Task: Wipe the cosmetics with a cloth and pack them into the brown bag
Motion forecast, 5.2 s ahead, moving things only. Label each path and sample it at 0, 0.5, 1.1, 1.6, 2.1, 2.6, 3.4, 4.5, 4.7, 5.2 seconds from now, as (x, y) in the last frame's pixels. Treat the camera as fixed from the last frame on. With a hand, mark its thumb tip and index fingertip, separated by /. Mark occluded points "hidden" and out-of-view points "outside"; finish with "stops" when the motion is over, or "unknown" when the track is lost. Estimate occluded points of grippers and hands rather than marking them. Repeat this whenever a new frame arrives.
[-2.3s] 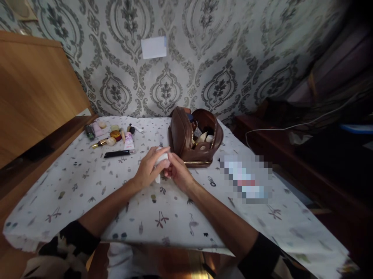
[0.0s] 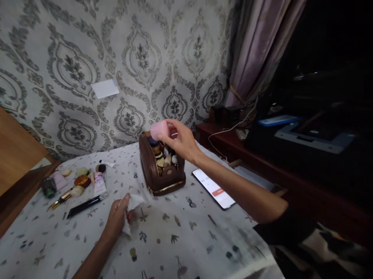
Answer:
pink round jar: (159, 130) (157, 145) (154, 146) (156, 146) (157, 147) stops
white cloth: (130, 211) (131, 214) (133, 214) (132, 214) (131, 212) (102, 187) (82, 181) (116, 221) (125, 218) (122, 226)
red jar with gold lid: (82, 181) (82, 181) (82, 181) (82, 181) (82, 181) (82, 181) (90, 177) (124, 205) (129, 198) (128, 204)
left hand: (131, 193)/(130, 219) (134, 193)/(130, 217) (135, 194)/(134, 221) (137, 195)/(134, 220) (136, 193)/(134, 219) (102, 184)/(107, 184) (91, 177)/(87, 174) (114, 194)/(124, 195) (123, 202)/(128, 188) (116, 200)/(128, 191)
right hand: (157, 137)/(160, 123) (159, 150)/(157, 144) (159, 150)/(152, 145) (157, 148)/(157, 147) (156, 147)/(158, 146) (138, 158)/(143, 161) (118, 208)/(123, 209) (119, 219)/(124, 200) (123, 212)/(132, 195) (119, 220)/(124, 190)

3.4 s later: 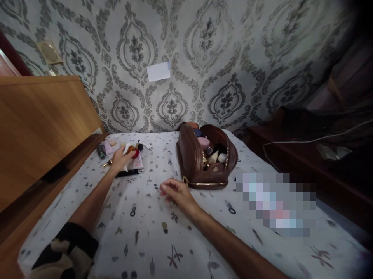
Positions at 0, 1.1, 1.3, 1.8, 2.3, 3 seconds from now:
white cloth: (128, 153) (156, 196) (165, 197) (161, 203) (166, 205) (165, 194)
red jar with gold lid: (133, 152) (164, 185) (169, 181) (167, 186) (168, 183) (171, 181)
left hand: (135, 153)/(131, 149) (158, 173)/(164, 177) (166, 183)/(169, 172) (160, 179)/(168, 175) (173, 189)/(170, 176) (167, 199)/(165, 173)
right hand: (160, 186)/(161, 188) (162, 196)/(166, 181) (164, 191)/(172, 180) (162, 197)/(165, 173) (162, 196)/(170, 178) (171, 182)/(170, 174)

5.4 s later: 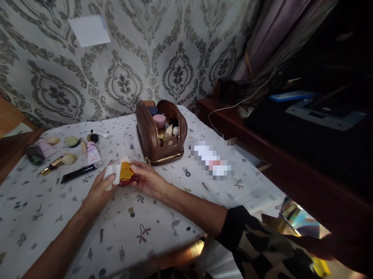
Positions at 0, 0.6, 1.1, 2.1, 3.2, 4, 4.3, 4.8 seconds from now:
white cloth: (113, 173) (114, 181) (111, 176) (111, 175) (104, 172) (108, 173) stops
red jar with gold lid: (126, 174) (129, 178) (123, 175) (121, 175) (120, 179) (122, 180) (123, 176) (121, 179)
left hand: (116, 172)/(120, 163) (118, 176)/(120, 171) (122, 174)/(120, 163) (119, 172)/(121, 165) (110, 167)/(122, 165) (114, 170)/(122, 168) (112, 166)/(121, 166) (114, 164)/(122, 188)
right hand: (130, 167)/(131, 164) (131, 165)/(128, 169) (125, 173)/(122, 176) (124, 172)/(122, 175) (126, 171)/(127, 171) (118, 186)/(123, 177) (120, 187)/(120, 169) (126, 186)/(117, 170)

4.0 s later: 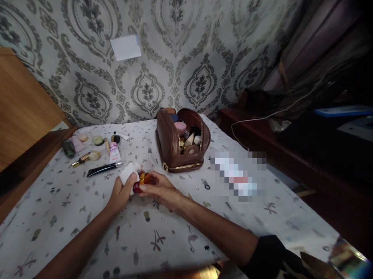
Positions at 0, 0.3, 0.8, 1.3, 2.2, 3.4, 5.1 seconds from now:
white cloth: (129, 174) (129, 172) (130, 172) (132, 175) (134, 180) (136, 177) hidden
red jar with gold lid: (143, 182) (143, 179) (142, 181) (161, 154) (184, 130) (184, 136) (184, 136)
left hand: (136, 171)/(141, 171) (134, 168)/(140, 168) (136, 166)/(140, 191) (142, 172)/(138, 185) (147, 176)/(141, 193) (145, 175)/(142, 186) (78, 152)/(71, 154)
right hand: (140, 188)/(143, 180) (139, 189)/(140, 171) (144, 189)/(138, 172) (162, 163)/(162, 144) (183, 134)/(184, 129) (158, 160)/(167, 169) (137, 174)/(145, 185)

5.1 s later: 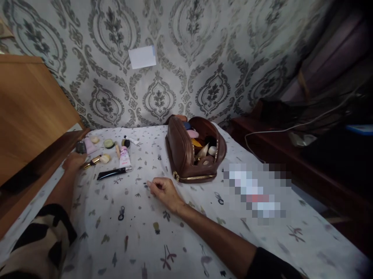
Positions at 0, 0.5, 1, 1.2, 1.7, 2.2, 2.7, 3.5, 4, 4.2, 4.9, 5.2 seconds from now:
white cloth: hidden (82, 167) (145, 205) (136, 190) (152, 178) (134, 171) (125, 167) (132, 172) (131, 189) (138, 196) (150, 184) (161, 187)
dark green bottle: (80, 148) (85, 150) (147, 176) (153, 179) (153, 210) (147, 203) (139, 198) (143, 195) (144, 193) (146, 193) (144, 204) (157, 181)
left hand: (89, 154)/(83, 156) (87, 154)/(90, 160) (152, 194)/(152, 185) (145, 182)/(145, 182) (156, 177)/(155, 167) (139, 166)/(142, 166) (132, 163)/(133, 169) (136, 167)/(136, 175) (142, 167)/(142, 179) (149, 173)/(151, 188) (155, 192)/(156, 168) (164, 200)/(171, 180)
right hand: (147, 182)/(155, 195) (146, 182)/(151, 193) (156, 165)/(152, 168) (159, 167)/(156, 172) (155, 179)/(151, 186) (154, 184)/(145, 194) (150, 182)/(145, 181) (160, 177)/(152, 187) (146, 194)/(147, 184) (145, 195)/(149, 189) unknown

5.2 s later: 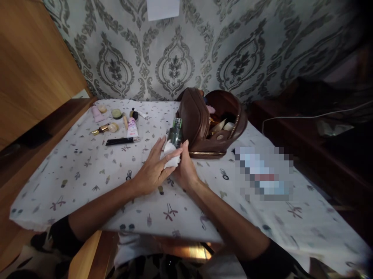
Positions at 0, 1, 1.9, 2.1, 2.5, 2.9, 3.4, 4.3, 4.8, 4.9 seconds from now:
white cloth: (171, 155) (143, 145) (149, 141) (150, 140) (159, 146) (163, 156) (219, 113) (192, 112) stops
dark green bottle: (175, 137) (157, 155) (157, 151) (155, 147) (162, 134) (178, 139) (322, 116) (207, 102) (206, 108) (206, 107)
left hand: (173, 166)/(182, 149) (149, 133)/(152, 131) unknown
right hand: (185, 138)/(164, 139) (160, 148)/(151, 158) (156, 159)/(157, 142) (156, 161)/(157, 140) (159, 158)/(165, 136) (182, 139)/(183, 126) outside/(353, 92) (205, 96)/(207, 94) (206, 103)/(204, 101) (206, 103)/(204, 100)

